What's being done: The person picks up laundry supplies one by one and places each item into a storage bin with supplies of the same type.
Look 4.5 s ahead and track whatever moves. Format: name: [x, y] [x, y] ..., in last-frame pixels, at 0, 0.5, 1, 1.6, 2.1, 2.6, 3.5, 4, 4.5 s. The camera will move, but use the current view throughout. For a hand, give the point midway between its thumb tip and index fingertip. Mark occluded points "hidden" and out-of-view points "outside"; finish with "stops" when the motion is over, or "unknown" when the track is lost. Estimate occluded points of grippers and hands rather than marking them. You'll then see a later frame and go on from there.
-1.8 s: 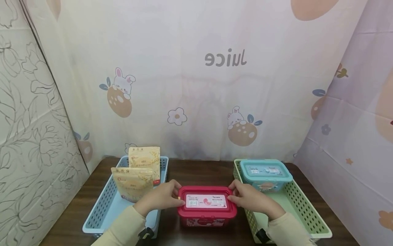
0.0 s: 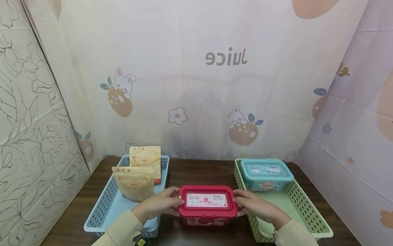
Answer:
red plastic box of laundry pods: [208, 204] [208, 204] [208, 199] [210, 191] [212, 188] [218, 187] [244, 186] [263, 189] [278, 192]
left hand: [190, 200] [190, 199] [189, 189] [188, 180] [188, 177] [195, 176] [221, 175] [238, 179] [252, 182]
right hand: [237, 198] [238, 197] [240, 192] [245, 184] [247, 182] [253, 180] [280, 180] [299, 186] [314, 190]

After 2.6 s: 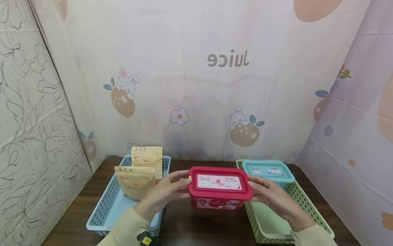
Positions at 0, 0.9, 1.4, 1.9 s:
red plastic box of laundry pods: [219, 187] [245, 186] [264, 189] [279, 193]
left hand: [196, 176] [222, 175] [239, 179] [254, 183]
right hand: [254, 180] [281, 180] [301, 187] [315, 191]

